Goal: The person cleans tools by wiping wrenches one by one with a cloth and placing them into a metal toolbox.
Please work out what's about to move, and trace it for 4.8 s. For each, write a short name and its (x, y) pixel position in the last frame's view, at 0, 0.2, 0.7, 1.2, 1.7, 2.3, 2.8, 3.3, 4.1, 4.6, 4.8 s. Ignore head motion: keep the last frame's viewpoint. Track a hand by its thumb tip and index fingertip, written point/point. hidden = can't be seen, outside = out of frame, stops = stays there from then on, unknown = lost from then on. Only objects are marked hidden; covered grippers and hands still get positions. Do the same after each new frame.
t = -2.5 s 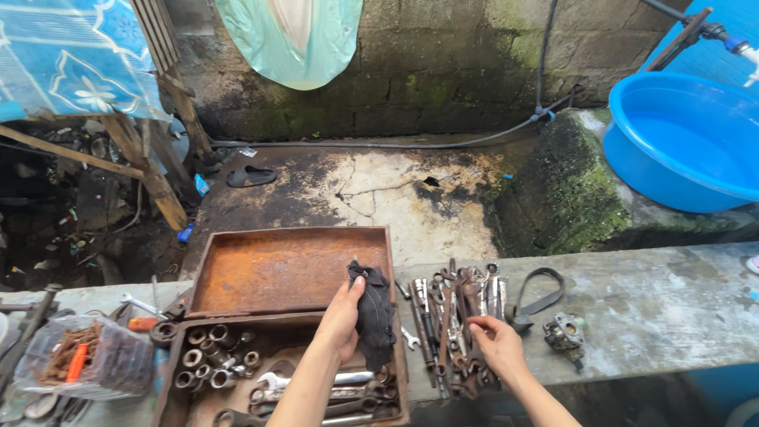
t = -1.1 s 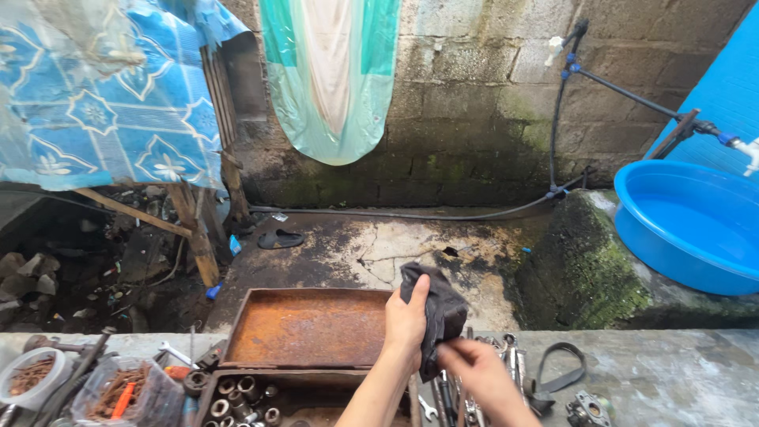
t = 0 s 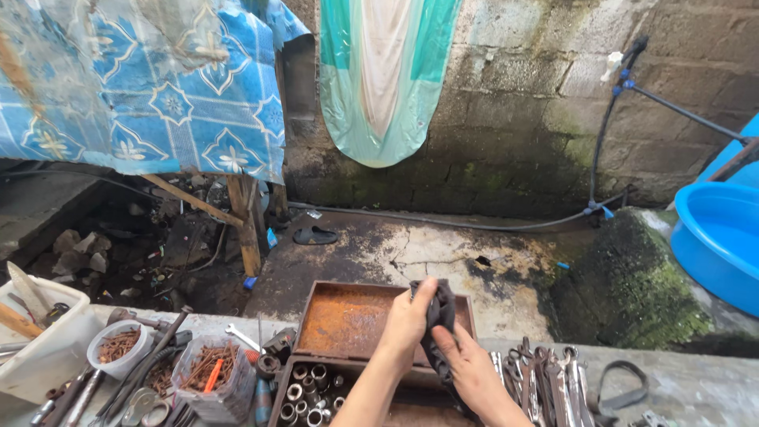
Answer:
dark grey cloth: (440, 326) (433, 345) (425, 352) (416, 364) (481, 370) (505, 356) (505, 353) (551, 351) (615, 345) (618, 349) (601, 356)
rusty socket wrench: hidden hidden hidden hidden (374, 329) (400, 378) hidden hidden hidden hidden hidden
left hand: (429, 283)/(441, 300) (424, 293)/(433, 313) (412, 332)/(382, 293) (412, 340)/(398, 330) (379, 316)/(378, 308) (410, 380)/(415, 378) (405, 382)/(406, 374) (417, 378)/(414, 376) (520, 372)/(514, 371) (523, 383)/(510, 380) (522, 371)/(516, 377)
right hand: (448, 323)/(429, 324) (436, 350)/(424, 343) (468, 348)/(422, 337) (448, 349)/(418, 352) (509, 381)/(491, 356) (528, 357)/(514, 334) (534, 353)/(512, 337) (579, 347)/(556, 331) (654, 347)/(620, 331) (659, 352)/(628, 337) (639, 358)/(607, 345)

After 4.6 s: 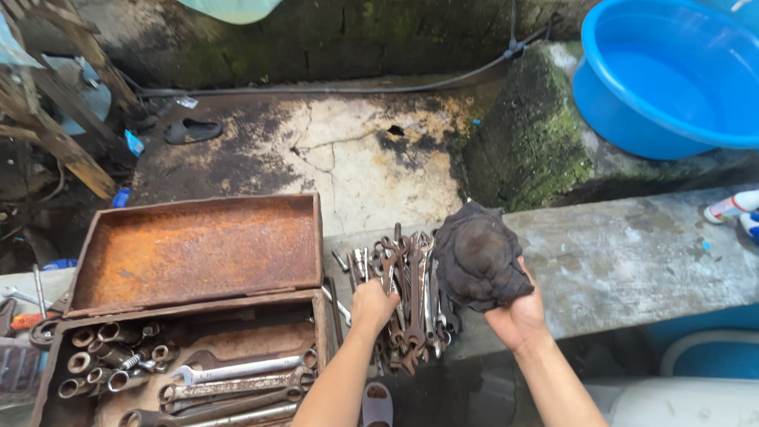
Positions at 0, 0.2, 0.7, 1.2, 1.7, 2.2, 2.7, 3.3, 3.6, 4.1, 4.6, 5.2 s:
dark grey cloth: (478, 257) (462, 266) (403, 279) (378, 246) (365, 197) (398, 158) (424, 137) (359, 224) (365, 221) (338, 290) (316, 342) (311, 369)
flat dark metal wrench: hidden hidden hidden (346, 205) (349, 210) (396, 147) (369, 197) (324, 194) (296, 197) (260, 273) (226, 336) (222, 338)
thin metal hex key: hidden hidden (389, 220) hidden hidden hidden hidden (397, 178) (405, 178) (360, 246) (346, 323) (343, 349)
left hand: (394, 297)/(383, 295) (389, 288)/(385, 293) (396, 248)/(391, 244) (363, 173)/(366, 186) (357, 143)/(345, 160) (353, 188)/(358, 178) (341, 228)/(341, 212) (318, 182)/(318, 165) (274, 184)/(275, 176) (232, 257)/(238, 252) (203, 326)/(208, 326) (205, 337)/(206, 332)
right hand: (520, 255)/(491, 242) (501, 263)/(470, 252) (424, 237)/(391, 249) (413, 198)/(381, 211) (413, 187)/(373, 181) (400, 178)/(399, 154) (436, 151)/(437, 126) (380, 214)/(361, 191) (383, 209)/(366, 186) (350, 278)/(340, 259) (320, 339)/(327, 318) (318, 364)/(325, 341)

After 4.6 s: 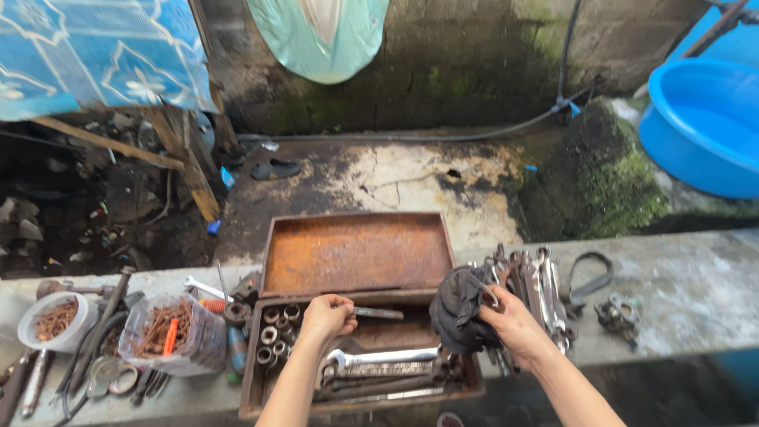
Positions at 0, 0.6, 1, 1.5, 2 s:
dark grey cloth: (464, 310) (458, 334) (471, 330) (525, 307) (561, 296)
thin metal hex key: (490, 294) (486, 317) (499, 311) (560, 295) (592, 285)
left hand: (350, 306)/(352, 307) (343, 320)/(340, 317) (331, 302)/(330, 310) (404, 308)/(389, 307) (501, 289)/(489, 290)
right hand: (472, 305)/(468, 293) (468, 328)/(465, 313) (480, 322)/(477, 310) (538, 301)/(531, 286) (575, 293)/(566, 279)

